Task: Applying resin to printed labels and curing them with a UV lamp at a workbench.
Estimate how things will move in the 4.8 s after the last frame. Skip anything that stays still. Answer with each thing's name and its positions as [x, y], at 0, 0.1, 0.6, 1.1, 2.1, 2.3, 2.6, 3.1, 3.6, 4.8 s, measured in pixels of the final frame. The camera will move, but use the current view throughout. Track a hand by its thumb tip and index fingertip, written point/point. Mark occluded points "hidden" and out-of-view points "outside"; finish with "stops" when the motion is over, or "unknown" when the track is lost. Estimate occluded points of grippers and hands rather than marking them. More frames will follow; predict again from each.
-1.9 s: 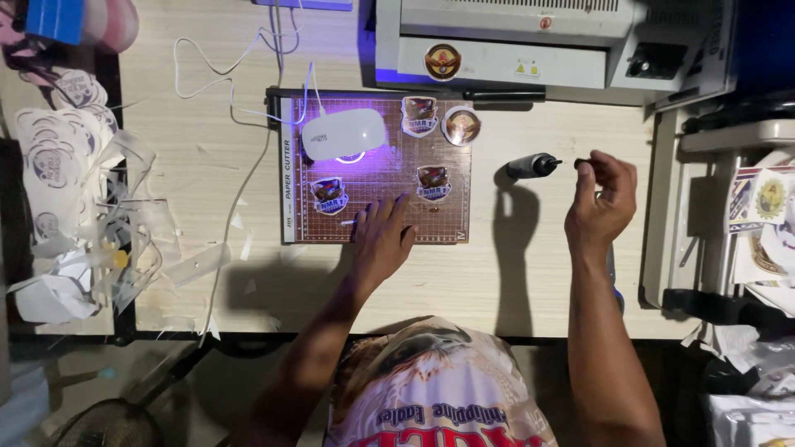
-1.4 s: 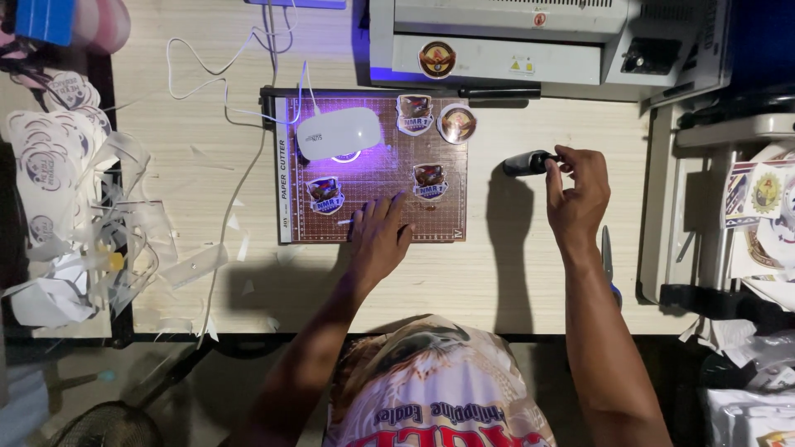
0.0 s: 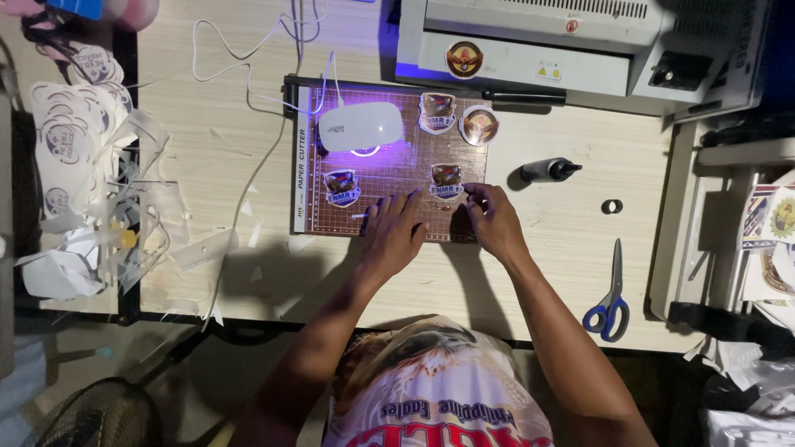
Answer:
shield-shaped label: [446, 181] [446, 181] [441, 181] [428, 181] [381, 189] [378, 189] [375, 190] [372, 190] [363, 187] [363, 187]
left hand: [427, 226]/[418, 189] [428, 226]/[419, 189] [425, 227]/[417, 190] [419, 228]/[411, 195] [382, 236]/[370, 210] [379, 236]/[367, 210] [377, 237]/[366, 210] [380, 236]/[368, 209] [387, 238]/[377, 210] [398, 222]/[393, 213]
right hand: [469, 202]/[468, 186] [469, 202]/[467, 186] [466, 199]/[464, 185] [459, 188]/[454, 178] [422, 190]/[414, 184] [418, 191]/[412, 185] [415, 194]/[409, 186] [411, 195]/[406, 187] [419, 198]/[418, 189] [488, 190]/[492, 192]

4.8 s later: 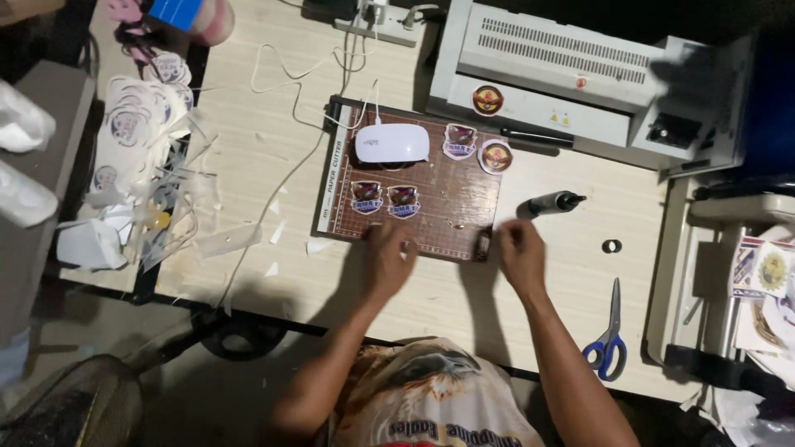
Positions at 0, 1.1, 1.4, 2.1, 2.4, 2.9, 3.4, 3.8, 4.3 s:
round eagle label: [393, 165] [392, 165] [391, 165] [393, 176] [397, 179] [421, 186] [451, 223] [467, 237] [471, 240]
left hand: [417, 245]/[413, 236] [398, 190]/[369, 164] [396, 188]/[367, 161] [392, 199]/[387, 183] [395, 205]/[386, 189] [406, 216]/[403, 199] [425, 222]/[443, 216] [435, 233]/[452, 229] [432, 229]/[453, 240]
right hand: [500, 226]/[503, 229] [414, 186]/[407, 170] [413, 186]/[406, 170] [416, 177]/[414, 183] [415, 180]/[416, 186] [449, 195]/[448, 199] [488, 229]/[479, 227] [498, 231]/[470, 231] [510, 239]/[469, 232]

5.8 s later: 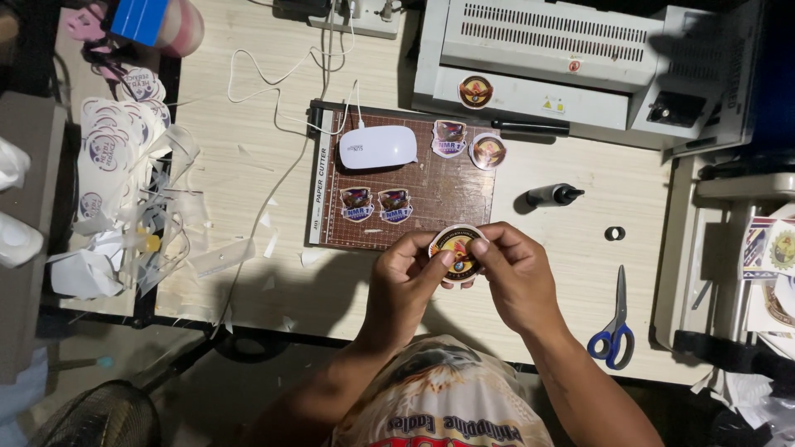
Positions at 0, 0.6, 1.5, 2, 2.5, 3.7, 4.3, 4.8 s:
round eagle label: [458, 252] [458, 251] [518, 116] [519, 103] [516, 99] stops
left hand: [449, 254]/[452, 245] [429, 243]/[447, 245] [429, 251]/[444, 246] [429, 264]/[432, 261] [357, 235]/[326, 213] [365, 225]/[336, 206] [364, 222]/[336, 207] [364, 220]/[339, 199]
right hand: [480, 243]/[468, 243] [494, 233]/[465, 239] [546, 107]/[529, 120] [541, 90]/[534, 107] [528, 95]/[540, 92] [405, 255]/[410, 232] [403, 274]/[406, 250] [401, 279]/[405, 255]

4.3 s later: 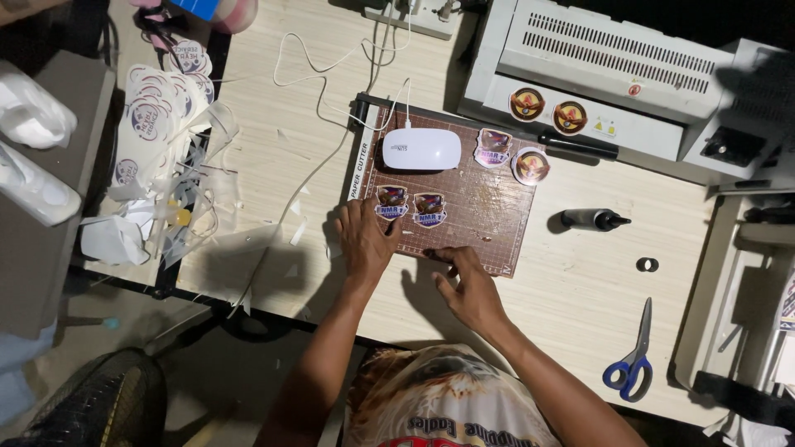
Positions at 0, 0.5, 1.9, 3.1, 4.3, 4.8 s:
left hand: [399, 220]/[373, 201] [399, 218]/[378, 194] [387, 231]/[392, 205] [323, 228]/[324, 213] [368, 242]/[365, 220] [378, 230]/[370, 201]
right hand: [435, 277]/[439, 253] [431, 282]/[437, 258] [430, 273]/[436, 247] [424, 281]/[429, 258] [423, 229]/[430, 185] [396, 268]/[391, 238]

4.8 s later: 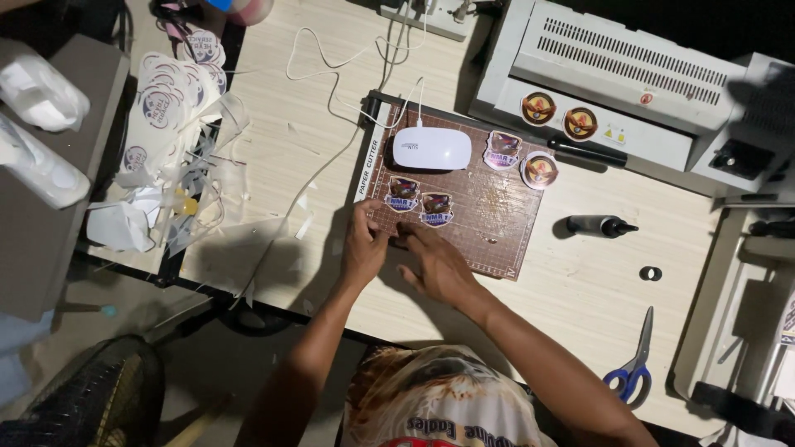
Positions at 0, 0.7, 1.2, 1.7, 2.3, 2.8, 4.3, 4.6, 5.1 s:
left hand: [383, 231]/[377, 202] [383, 231]/[379, 201] [383, 228]/[377, 199] [380, 234]/[376, 203] [406, 251]/[402, 222] [408, 256]/[405, 227] [426, 249]/[419, 220] stops
right hand: [402, 269]/[397, 238] [403, 269]/[397, 240] [397, 267]/[399, 235] [430, 241]/[439, 217] [445, 218]/[440, 182] [437, 240]/[458, 223] [454, 237]/[464, 215] stops

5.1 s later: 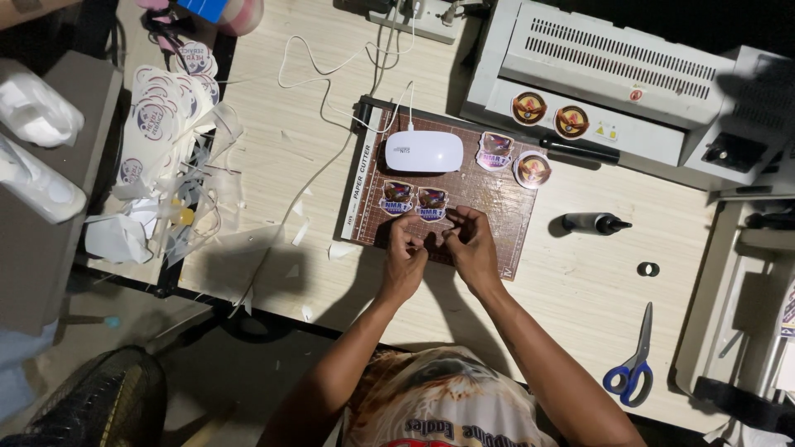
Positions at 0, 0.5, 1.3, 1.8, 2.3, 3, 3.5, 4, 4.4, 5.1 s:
white UV lamp: [424, 151] [424, 151] [422, 151] [417, 165] [416, 187] stops
left hand: [423, 250]/[417, 219] [423, 248]/[415, 220] [393, 259]/[387, 229] [362, 200]/[357, 176] [358, 208]/[363, 179] [372, 211]/[376, 174] [372, 203]/[380, 177] [372, 202]/[381, 178] [379, 210]/[379, 169] [385, 213]/[390, 167]
right hand: [449, 234]/[458, 209] [448, 234]/[458, 210] [435, 186]/[434, 116] [430, 197]/[428, 137] [426, 217]/[426, 160] [423, 224]/[424, 168] [430, 224]/[423, 161] stops

